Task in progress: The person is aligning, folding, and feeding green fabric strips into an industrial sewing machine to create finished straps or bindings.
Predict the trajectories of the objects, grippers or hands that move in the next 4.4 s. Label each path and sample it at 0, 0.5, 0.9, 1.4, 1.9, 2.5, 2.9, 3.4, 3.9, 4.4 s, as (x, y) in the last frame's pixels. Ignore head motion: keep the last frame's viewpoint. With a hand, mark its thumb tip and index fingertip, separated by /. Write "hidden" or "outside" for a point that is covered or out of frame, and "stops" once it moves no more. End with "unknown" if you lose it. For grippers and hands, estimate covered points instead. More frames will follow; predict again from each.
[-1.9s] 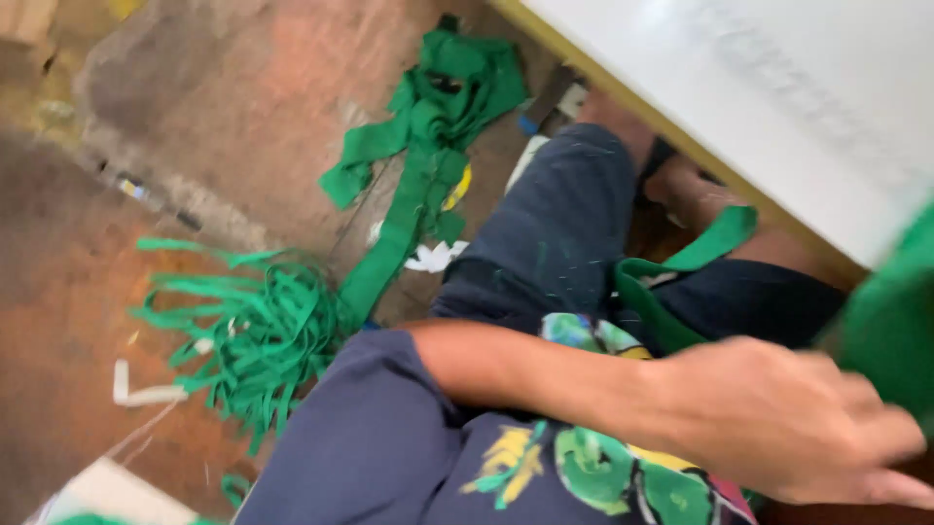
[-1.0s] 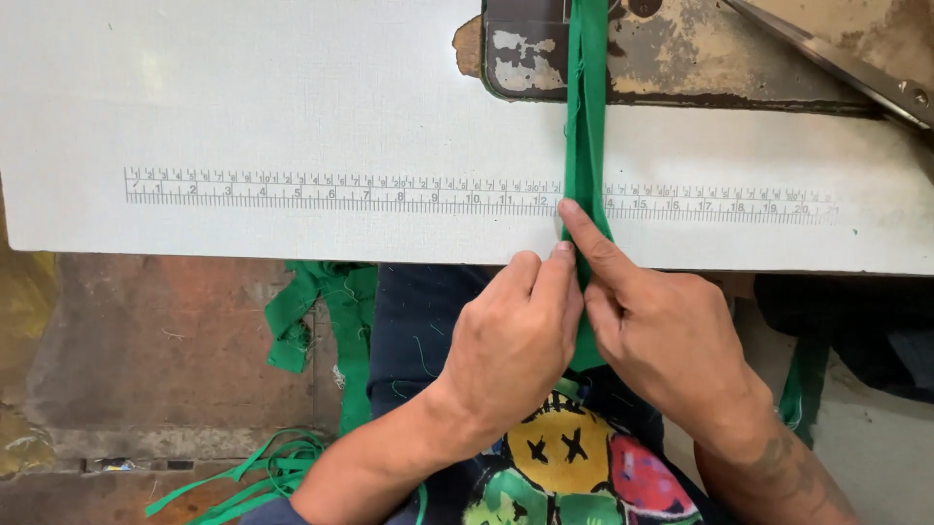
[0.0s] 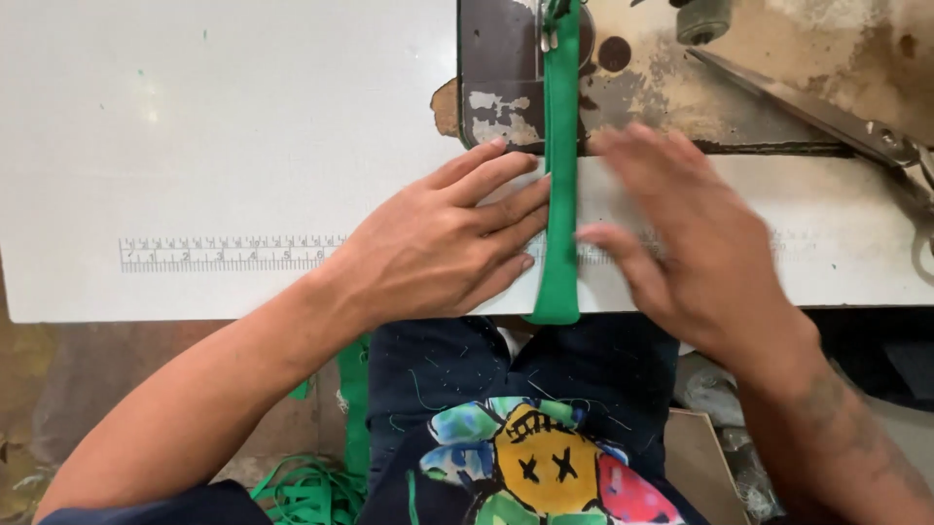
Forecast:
long green fabric strip: (560, 190) (570, 173) (569, 185) (564, 153) (564, 196) (573, 243) (567, 203) (568, 215) (568, 197) (564, 195)
left hand: (536, 267)/(554, 210) (539, 274)/(559, 221) (528, 257)/(557, 202) (530, 186)/(551, 130) (554, 369)/(517, 304) (557, 293)/(547, 255) (551, 303)/(553, 283) (545, 265)/(565, 217) (533, 271)/(553, 227) (526, 262)/(552, 224)
right hand: (588, 241)/(612, 150) (558, 259)/(557, 169) (566, 238)/(556, 153) (569, 164)/(553, 76) (621, 296)/(651, 254) (597, 300)/(599, 224) (586, 313)/(549, 232) (569, 340)/(550, 274) (562, 261)/(559, 168) (556, 256)/(552, 163)

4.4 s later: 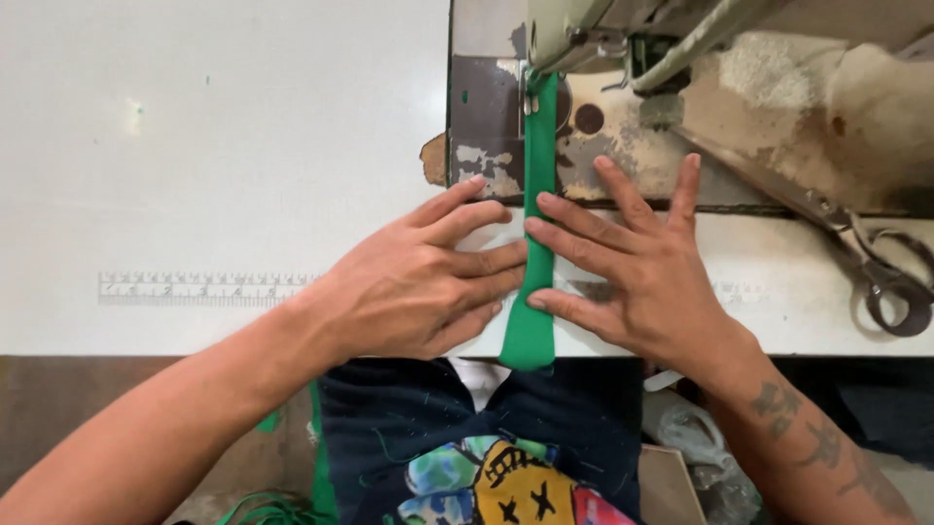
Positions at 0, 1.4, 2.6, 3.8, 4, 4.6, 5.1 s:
long green fabric strip: (540, 248) (552, 313) (549, 273) (545, 261) (546, 236) (539, 231) (551, 279)
left hand: (503, 311)/(528, 275) (567, 490)/(546, 456) (528, 308)/(545, 256) (511, 343)/(530, 286) (508, 305)/(535, 248) (520, 266)/(527, 203) (574, 467)/(531, 483)
right hand: (532, 303)/(529, 219) (563, 355)/(582, 290) (553, 373)/(531, 297) (533, 319)/(533, 231) (537, 289)/(531, 194) (546, 213)/(538, 134) (525, 364)/(581, 259)

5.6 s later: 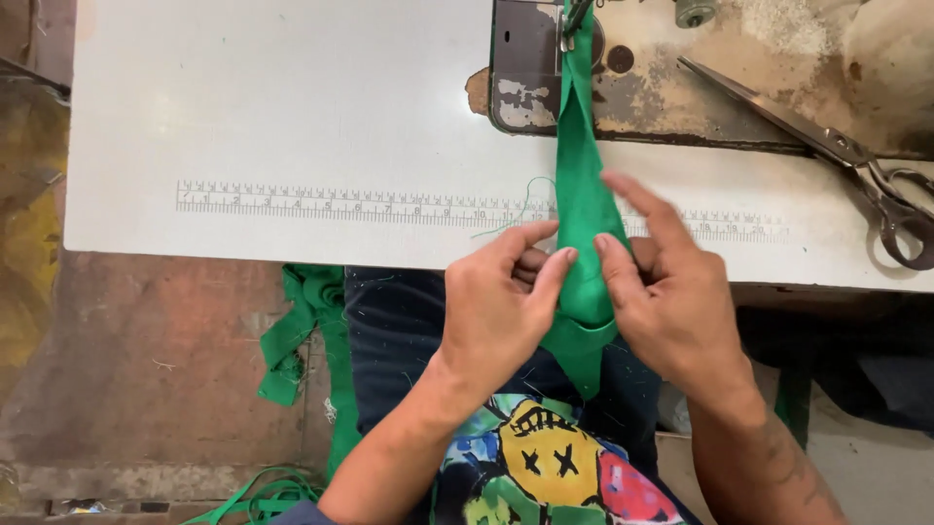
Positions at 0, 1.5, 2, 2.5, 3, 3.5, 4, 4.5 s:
long green fabric strip: (587, 211) (570, 193) (573, 195) (572, 149) (561, 185) (580, 206) (577, 171) (573, 182)
left hand: (571, 254)/(559, 225) (555, 238)/(556, 192) (544, 240)/(559, 200) (546, 178)/(555, 130) (498, 309)/(471, 295) (593, 334)/(562, 289) (564, 253)/(560, 220) (554, 223)/(537, 212)
right hand: (602, 244)/(606, 175) (565, 222)/(572, 134) (563, 232)/(562, 154) (574, 160)/(564, 88) (682, 197)/(702, 164) (589, 229)/(610, 180) (591, 248)/(571, 182) (574, 267)/(551, 195)

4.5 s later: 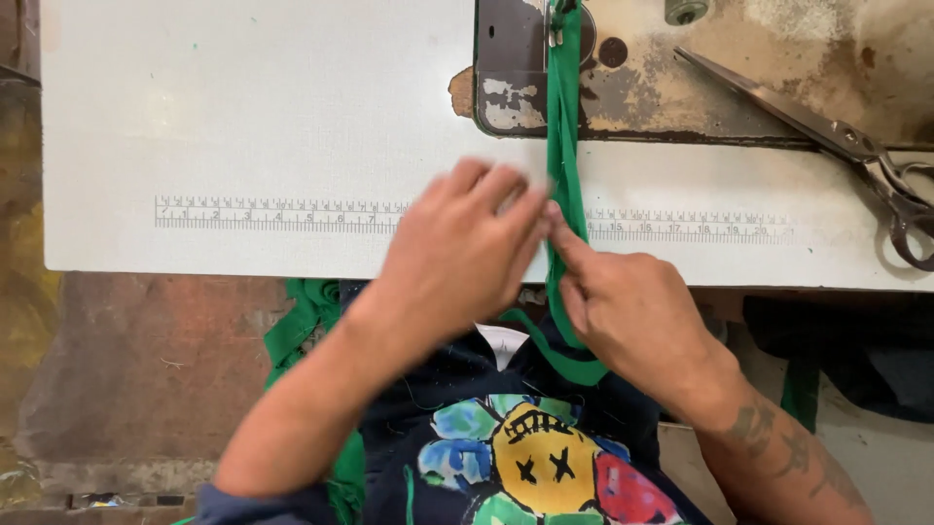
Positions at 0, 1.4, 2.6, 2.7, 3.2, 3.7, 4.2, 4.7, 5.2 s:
long green fabric strip: (568, 190) (566, 156) (571, 204) (572, 205) (568, 180) (569, 176) (567, 183) (566, 168) (566, 138)
left hand: (547, 236)/(529, 223) (528, 191)/(553, 161) (559, 244)/(545, 218) (560, 248)/(549, 213) (535, 278)/(552, 254) (540, 235)/(567, 181) (541, 235)/(557, 186) (534, 220)/(555, 182) (534, 159)/(557, 119)
right hand: (570, 278)/(545, 203) (572, 188)/(553, 116) (591, 236)/(600, 172) (589, 244)/(594, 175) (576, 265)/(548, 198) (568, 314)/(542, 286) (547, 232)/(557, 121) (547, 229)/(549, 122) (551, 156)/(551, 60)

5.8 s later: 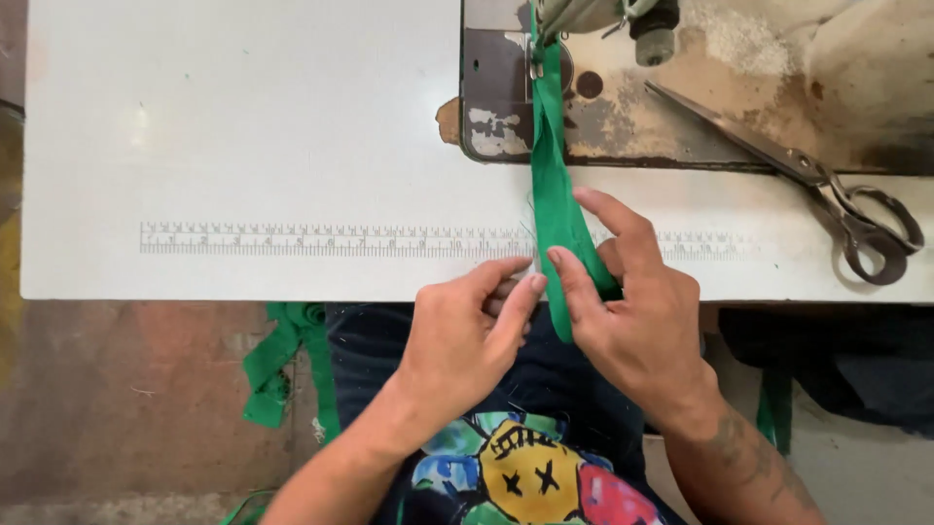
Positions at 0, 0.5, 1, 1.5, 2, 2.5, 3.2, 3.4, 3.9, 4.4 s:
long green fabric strip: (556, 211) (551, 190) (551, 214) (550, 232) (552, 213) (546, 176) (561, 206) (556, 218) (550, 197) (545, 210)
left hand: (539, 283)/(532, 264) (543, 294)/(544, 259) (518, 240)/(522, 216) (525, 248)/(542, 202) (524, 271)/(545, 222) (515, 217)/(538, 172) (522, 201)/(518, 173) (545, 277)/(535, 255) (544, 289)/(541, 261) (529, 239)/(538, 192)
right hand: (559, 256)/(586, 195) (565, 279)/(534, 214) (547, 290)/(526, 223) (584, 291)/(592, 228) (539, 256)/(539, 169) (544, 218)/(535, 133) (553, 234)/(590, 168) (559, 247)/(582, 181) (558, 276)/(530, 218) (545, 311)/(534, 257)

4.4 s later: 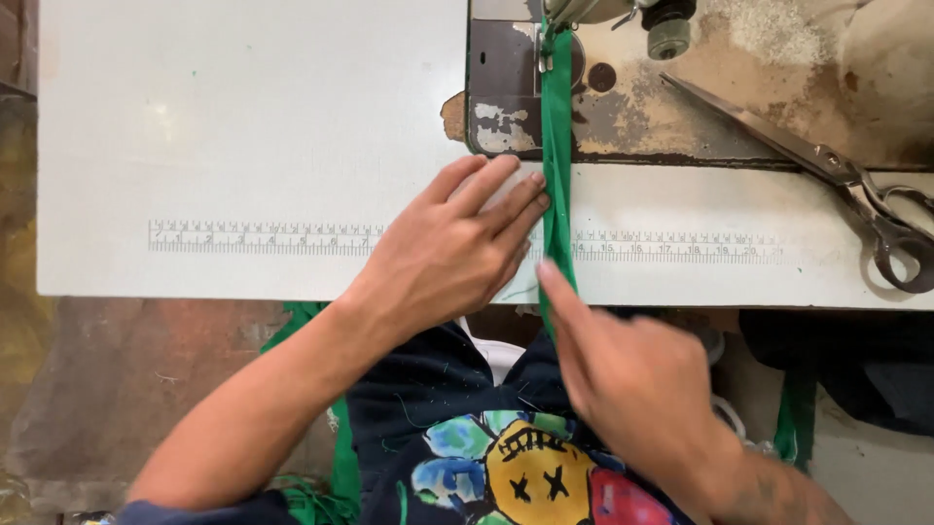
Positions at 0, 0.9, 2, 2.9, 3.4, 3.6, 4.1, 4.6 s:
long green fabric strip: (558, 211) (561, 247) (555, 184) (568, 220) (558, 198) stops
left hand: (540, 242)/(550, 193) (525, 265)/(549, 216) (524, 194)/(552, 152) (557, 293)/(543, 278) (526, 306)/(543, 297) (529, 304)/(535, 304) (537, 257)/(548, 208) (527, 267)/(543, 213)
right hand: (555, 316)/(545, 261) (592, 308)/(605, 269) (566, 198)/(552, 107) (583, 278)/(601, 237) (568, 303)/(550, 238) (559, 309)/(548, 237) (558, 336)/(574, 250) (544, 256)/(551, 159)

